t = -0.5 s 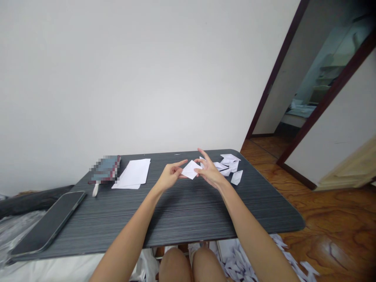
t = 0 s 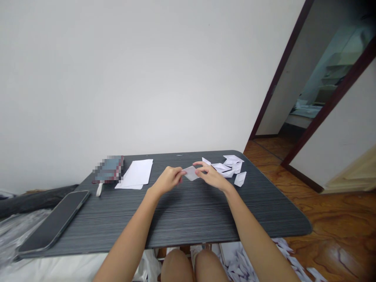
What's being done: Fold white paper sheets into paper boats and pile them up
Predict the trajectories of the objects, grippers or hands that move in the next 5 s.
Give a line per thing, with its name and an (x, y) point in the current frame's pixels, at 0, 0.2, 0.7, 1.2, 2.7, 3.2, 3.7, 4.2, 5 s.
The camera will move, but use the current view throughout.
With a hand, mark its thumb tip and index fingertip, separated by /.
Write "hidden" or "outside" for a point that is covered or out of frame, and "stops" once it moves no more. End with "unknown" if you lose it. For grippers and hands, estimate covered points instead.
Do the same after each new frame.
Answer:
folded white paper: (191, 173) (193, 177) (193, 179) (194, 179) (193, 175) (193, 176) (191, 183) (193, 182) (191, 179)
left hand: (186, 172)/(183, 182) (189, 174)/(185, 184) (187, 170)/(187, 180) (187, 173)/(188, 177) (187, 169)/(188, 167) (187, 170)/(187, 170) (188, 178)/(190, 172) (193, 187)/(193, 182) (187, 179)/(188, 181)
right hand: (194, 172)/(192, 174) (193, 175)/(191, 177) (195, 175)/(188, 172) (197, 176)/(191, 178) (191, 172)/(189, 167) (190, 173)/(190, 172) (191, 176)/(192, 173) (194, 177)/(192, 179) (196, 177)/(194, 178)

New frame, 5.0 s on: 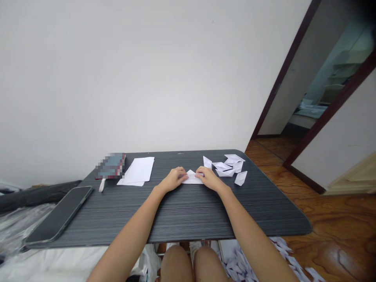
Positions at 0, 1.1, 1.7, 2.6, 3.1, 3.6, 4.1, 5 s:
folded white paper: (192, 178) (192, 176) (190, 176) (189, 174) (189, 176) (188, 175) (188, 176) (188, 170)
left hand: (188, 177)/(188, 179) (185, 180)/(185, 181) (183, 176)/(181, 180) (183, 173)/(184, 173) (185, 178)/(187, 181) (180, 176)/(185, 173) (180, 179)/(181, 183) (181, 168)/(183, 171)
right hand: (196, 175)/(195, 177) (204, 183)/(201, 184) (202, 181)/(200, 176) (191, 173)/(191, 170) (195, 177)/(193, 178) (195, 175)/(193, 172) (199, 177)/(195, 180) (192, 169)/(192, 170)

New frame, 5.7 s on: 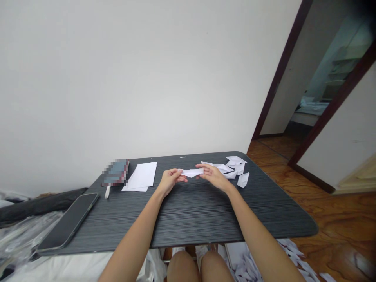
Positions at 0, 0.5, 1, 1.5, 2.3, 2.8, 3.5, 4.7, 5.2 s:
folded white paper: (192, 172) (193, 175) (195, 176) (192, 170) (192, 177) (192, 178) (196, 179) (193, 166) (194, 169)
left hand: (183, 171)/(185, 172) (184, 172)/(186, 173) (186, 175)/(189, 173) (183, 173)/(185, 170) (180, 180)/(184, 183) (189, 187)/(187, 189) (195, 181)/(192, 179) (191, 170)/(190, 174) (190, 169)/(192, 166)
right hand: (200, 176)/(196, 166) (201, 173)/(198, 172) (202, 172)/(200, 172) (203, 171)/(200, 168) (201, 177)/(200, 180) (199, 185)/(200, 187) (202, 181)/(198, 181) (193, 170)/(191, 174) (197, 169)/(194, 166)

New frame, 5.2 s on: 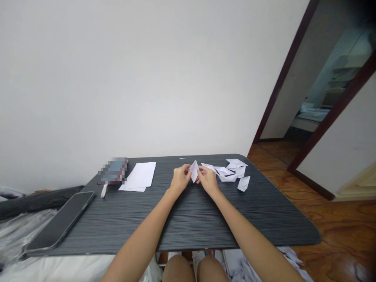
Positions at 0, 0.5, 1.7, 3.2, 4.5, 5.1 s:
folded white paper: (194, 171) (193, 170) (195, 180) (194, 180) (193, 179) (194, 177)
left hand: (190, 171)/(192, 168) (189, 166)/(187, 170) (194, 183)/(199, 177) (188, 177)/(187, 180) (192, 177)/(191, 173) (191, 178)/(193, 181)
right hand: (197, 170)/(194, 168) (201, 169)/(196, 169) (198, 177)/(198, 178) (199, 178)/(200, 180) (197, 179)/(197, 181) (199, 177)/(194, 178)

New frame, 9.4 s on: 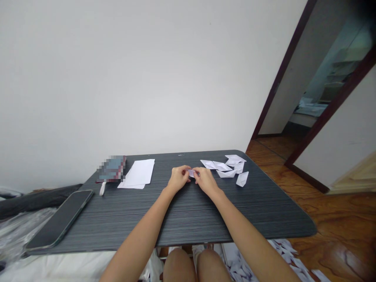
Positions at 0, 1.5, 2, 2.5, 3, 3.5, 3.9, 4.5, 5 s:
folded white paper: (192, 173) (190, 165) (190, 165) (190, 167) (191, 171) (192, 172) (193, 171) (194, 172) (196, 177)
left hand: (186, 172)/(192, 171) (187, 166)/(188, 166) (190, 167)/(192, 166) (193, 169)/(194, 166) (198, 176)/(198, 170) (197, 173)/(198, 177) (199, 174)/(197, 174) (191, 168)/(195, 172) (194, 172)/(196, 164)

